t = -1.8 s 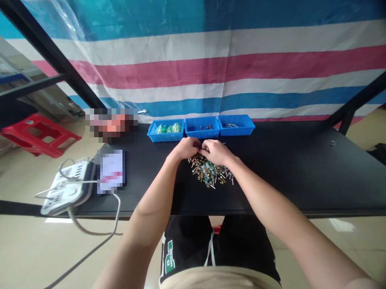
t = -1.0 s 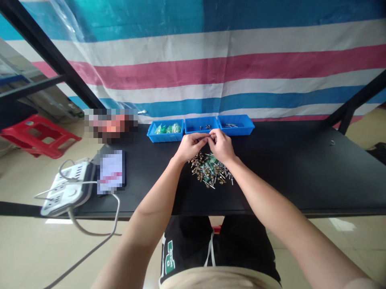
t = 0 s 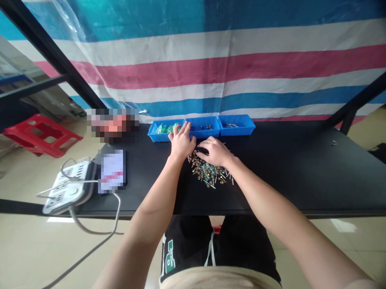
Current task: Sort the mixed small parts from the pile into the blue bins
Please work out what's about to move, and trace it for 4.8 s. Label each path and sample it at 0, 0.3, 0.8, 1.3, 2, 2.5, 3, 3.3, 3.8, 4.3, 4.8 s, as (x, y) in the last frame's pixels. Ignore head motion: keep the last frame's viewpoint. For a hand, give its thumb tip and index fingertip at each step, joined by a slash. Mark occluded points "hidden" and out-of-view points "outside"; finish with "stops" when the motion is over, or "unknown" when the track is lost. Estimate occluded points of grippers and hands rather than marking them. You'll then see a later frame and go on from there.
small metal screw: hidden hidden hidden hidden (197, 153) (201, 145) (207, 137) (207, 135) (210, 133) (209, 133) hidden
left hand: (193, 137)/(192, 122) (191, 137)/(192, 128) (193, 136)/(195, 130) (192, 137)/(194, 130) (192, 134)/(195, 128) (193, 136)/(197, 134) (206, 139)/(210, 135) (207, 137)/(207, 133) (209, 137)/(212, 132) (210, 138)/(212, 132) (201, 138)/(198, 123)
right hand: (197, 153)/(196, 148) (195, 160)/(192, 153) (196, 158)/(193, 152) (197, 157)/(193, 154) (199, 153)/(196, 156) (203, 145)/(200, 147) (209, 138)/(205, 139) (208, 138)/(205, 137) (210, 134)/(210, 132) (208, 137)/(210, 130) (204, 145)/(201, 142)

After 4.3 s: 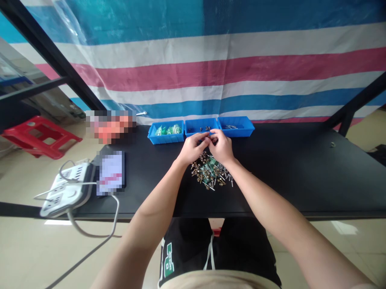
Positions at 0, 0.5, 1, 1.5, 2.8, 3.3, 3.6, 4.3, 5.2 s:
small metal screw: hidden hidden hidden hidden hidden (203, 142) (207, 138) (210, 136) (207, 137)
left hand: (209, 140)/(211, 134) (200, 140)/(197, 125) (197, 140)/(195, 130) (196, 139)/(195, 133) (198, 139)/(198, 134) (200, 138)/(202, 135) (206, 141)/(209, 138) (209, 145)/(212, 135) (207, 140)/(208, 137)
right hand: (207, 138)/(209, 132) (203, 147)/(200, 144) (201, 150)/(199, 148) (197, 158)/(196, 154) (201, 156)/(201, 157) (205, 144)/(204, 144) (208, 139)/(207, 139) (207, 137)/(208, 137) (207, 140)/(205, 139)

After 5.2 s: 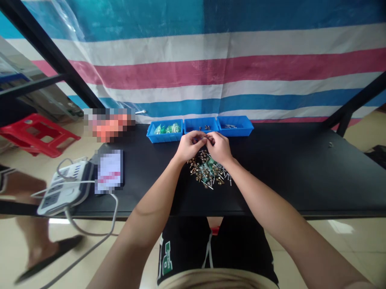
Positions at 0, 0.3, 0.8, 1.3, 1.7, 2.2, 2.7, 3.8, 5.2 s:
small metal screw: hidden hidden hidden hidden hidden hidden (200, 150) (202, 144) (209, 136)
left hand: (206, 139)/(207, 137) (198, 135)/(200, 131) (194, 138)/(194, 130) (195, 139)/(194, 131) (196, 138)/(195, 130) (197, 138)/(197, 132) (198, 139)/(200, 133) (199, 138)/(200, 132) (207, 140)/(209, 138)
right hand: (206, 139)/(204, 138) (205, 139)/(204, 139) (204, 141)/(203, 143) (201, 146)/(201, 149) (199, 153)/(199, 147) (198, 154)/(200, 152) (199, 153)/(198, 152) (202, 145)/(199, 146) (211, 131)/(210, 133)

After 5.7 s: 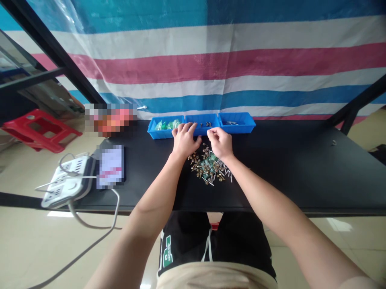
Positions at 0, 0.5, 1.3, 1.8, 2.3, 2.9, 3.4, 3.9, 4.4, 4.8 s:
small metal screw: hidden hidden hidden hidden (204, 147) (205, 141) (209, 134) (209, 132) hidden hidden
left hand: (200, 136)/(198, 124) (201, 140)/(198, 126) (200, 139)/(198, 127) (199, 139)/(199, 126) (200, 139)/(198, 127) (202, 138)/(202, 125) (206, 138)/(212, 134) (205, 137)/(209, 133) (201, 137)/(199, 122) (200, 140)/(201, 125)
right hand: (208, 130)/(207, 134) (206, 132)/(206, 138) (208, 140)/(204, 140) (205, 145)/(204, 144) (205, 146)/(204, 148) (206, 142)/(205, 143) (209, 134)/(208, 135) (208, 135)/(208, 133) (206, 136)/(209, 128) (206, 137)/(208, 131)

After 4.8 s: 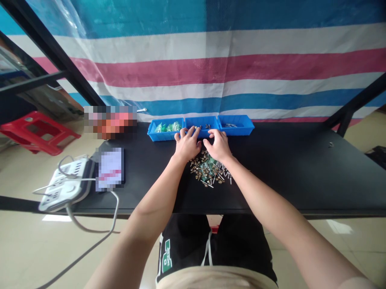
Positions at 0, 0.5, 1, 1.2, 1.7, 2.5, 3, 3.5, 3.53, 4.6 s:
small metal screw: hidden hidden hidden hidden (197, 154) (206, 136) (208, 135) (207, 133) (205, 133) hidden
left hand: (199, 142)/(201, 128) (201, 142)/(202, 129) (199, 134)/(199, 127) (196, 132)/(197, 128) (195, 134)/(197, 132) (200, 136)/(204, 132) (209, 139)/(210, 136) (207, 135)/(209, 135) (206, 135)/(208, 134) (197, 139)/(196, 128)
right hand: (205, 139)/(207, 133) (203, 146)/(204, 141) (196, 153)/(199, 151) (194, 159)/(197, 156) (198, 154)/(197, 157) (207, 135)/(206, 142) (209, 131)/(206, 142) (211, 130)/(211, 144) (211, 130)/(211, 145) (204, 135)/(208, 149)

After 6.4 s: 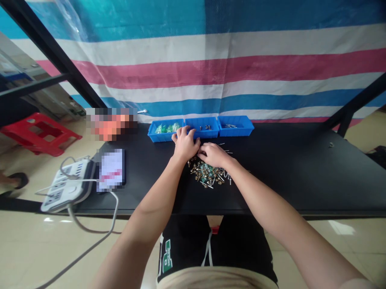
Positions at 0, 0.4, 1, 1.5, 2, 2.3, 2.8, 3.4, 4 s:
left hand: (198, 138)/(197, 130) (198, 138)/(197, 131) (211, 143)/(211, 133) (213, 141)/(214, 132) (210, 139)/(212, 133) (203, 138)/(202, 125) (202, 139)/(199, 125) (202, 138)/(200, 125) (201, 137)/(201, 129)
right hand: (199, 154)/(200, 156) (198, 150)/(200, 153) (209, 136)/(210, 136) (210, 134)/(213, 135) (209, 138)/(211, 136) (206, 139)/(211, 138) (205, 141)/(207, 143) (205, 148)/(205, 144) (201, 150)/(204, 152)

